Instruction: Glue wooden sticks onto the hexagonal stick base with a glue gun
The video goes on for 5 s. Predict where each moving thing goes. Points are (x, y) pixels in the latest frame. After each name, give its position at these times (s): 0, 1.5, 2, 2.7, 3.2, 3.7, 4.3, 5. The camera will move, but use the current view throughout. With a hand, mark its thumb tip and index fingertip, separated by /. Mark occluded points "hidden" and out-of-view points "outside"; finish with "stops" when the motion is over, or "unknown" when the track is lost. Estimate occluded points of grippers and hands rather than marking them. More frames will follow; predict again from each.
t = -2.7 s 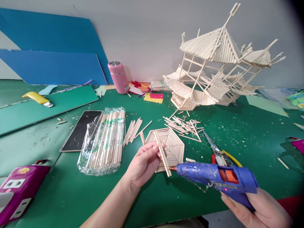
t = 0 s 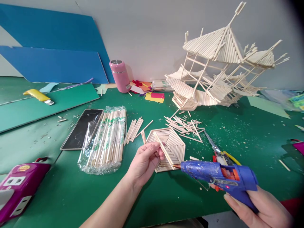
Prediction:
single wooden stick: (144, 129) (144, 129) (144, 129) (144, 129) (140, 131) (168, 115) (167, 152) (166, 152)
left hand: (161, 144)/(163, 147) (160, 144)/(163, 148) (162, 145)/(164, 149) (164, 146)/(163, 154) (164, 146)/(163, 156) (165, 147)/(166, 153) (165, 153)/(168, 155) (164, 153)/(167, 157)

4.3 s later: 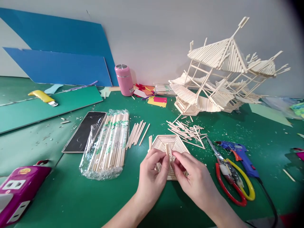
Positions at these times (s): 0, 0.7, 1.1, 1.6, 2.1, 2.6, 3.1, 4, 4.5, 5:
bundle of glued wooden sticks: (170, 160) (169, 160) (169, 160) (170, 160) (171, 160) (171, 162) (173, 169) (175, 159) (176, 156) (180, 157)
single wooden stick: (171, 158) (170, 158) (170, 158) (171, 159) (172, 159) (173, 159) (176, 171) hidden hidden hidden
left hand: (169, 159)/(173, 161) (168, 159)/(171, 163) (168, 159)/(172, 164) (169, 159)/(173, 163) (169, 161)/(174, 163) (172, 162)/(175, 162) (176, 161)/(179, 170) (175, 165)/(182, 157) (176, 165)/(180, 152) (178, 169)/(185, 158)
right hand: (175, 163)/(169, 154) (173, 163)/(167, 156) (172, 162)/(167, 154) (172, 161)/(167, 156) (173, 163)/(168, 161) (174, 164)/(167, 153) (175, 168)/(169, 162) (178, 156)/(176, 159) (180, 154)/(180, 158) (184, 158)/(181, 160)

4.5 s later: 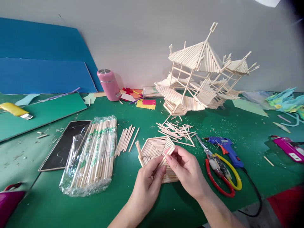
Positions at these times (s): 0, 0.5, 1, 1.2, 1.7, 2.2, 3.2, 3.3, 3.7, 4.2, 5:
bundle of glued wooden sticks: (165, 160) (168, 160) (169, 161) (169, 161) (170, 158) (171, 156) (174, 164) (176, 168) (176, 169) (167, 167) (174, 155)
left hand: (165, 168)/(169, 155) (167, 172)/(173, 160) (168, 172)/(174, 163) (170, 174)/(172, 162) (164, 169)/(166, 164) (165, 169)/(166, 164) (174, 174)/(179, 176) (175, 177)/(180, 180) (177, 179)/(182, 179) (167, 177)/(170, 181) (161, 165)/(158, 151)
right hand: (168, 157)/(168, 161) (171, 161)/(168, 163) (172, 160)/(167, 160) (176, 150)/(173, 155) (182, 146)/(176, 148) (182, 146)/(176, 147) (173, 166)/(173, 174) (174, 171)/(172, 177) (181, 174)/(175, 155) (174, 168)/(166, 157) (182, 163)/(175, 164)

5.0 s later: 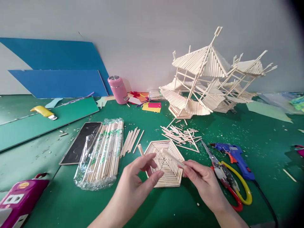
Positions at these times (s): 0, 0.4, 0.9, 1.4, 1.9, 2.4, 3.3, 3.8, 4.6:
bundle of glued wooden sticks: (175, 160) (168, 161) (168, 163) (168, 169) (169, 166) (175, 169) (167, 164) (167, 164) hidden
left hand: (161, 170)/(159, 155) (173, 161)/(176, 169) (171, 164)/(175, 171) (167, 164)/(173, 168) (159, 155)/(166, 159) (167, 152)/(171, 158) (162, 181)/(164, 176) (171, 189)/(169, 168) (171, 183)/(167, 168)
right hand: (183, 169)/(176, 169) (175, 170)/(172, 179) (175, 172)/(172, 181) (177, 176)/(169, 178) (181, 165)/(169, 169) (186, 176)/(184, 189) (179, 168)/(175, 167) (178, 168)/(173, 160) (156, 104)/(157, 101)

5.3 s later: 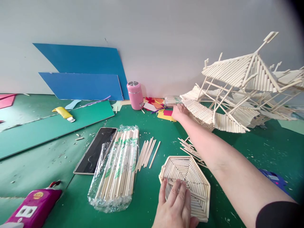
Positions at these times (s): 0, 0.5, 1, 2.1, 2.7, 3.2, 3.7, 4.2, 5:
blue hot glue gun: (273, 179) (273, 179) (273, 179) (273, 179) (299, 179) (233, 168) (225, 162) (227, 162) (215, 154)
left hand: (200, 216)/(191, 193) (200, 217)/(191, 192) (201, 215)/(191, 193) (194, 216)/(198, 199) outside (269, 200)/(262, 189) (241, 178)/(241, 174) (247, 183)/(245, 178) (240, 175)/(233, 171)

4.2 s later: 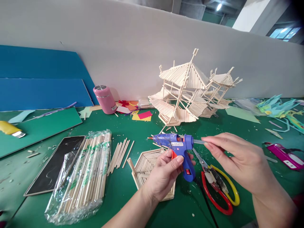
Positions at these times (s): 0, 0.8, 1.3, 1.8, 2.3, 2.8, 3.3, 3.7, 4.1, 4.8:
blue hot glue gun: (178, 146) (170, 142) (179, 148) (179, 147) (180, 149) (204, 171) (204, 170) (204, 172) (180, 147) (188, 159)
long translucent glue stick: (235, 148) (222, 139) (256, 152) (252, 141) (253, 148) (272, 205) (269, 203) (268, 203) (256, 167) (244, 177)
left hand: (184, 157)/(186, 154) (181, 152)/(178, 151) (187, 161)/(179, 164) (187, 161)/(186, 161) (188, 162)/(186, 163) (214, 192)/(217, 184) (213, 190)/(216, 183) (213, 191)/(211, 185) (190, 160)/(189, 157) (195, 174)/(198, 171)
right hand: (209, 147)/(202, 142) (211, 151)/(203, 143) (217, 143)/(210, 144) (216, 141)/(207, 144) (213, 146)/(207, 142) (189, 145)/(182, 147) (187, 144)/(191, 150) (196, 130)/(196, 136) (187, 155)/(186, 156) (191, 171)/(184, 162)

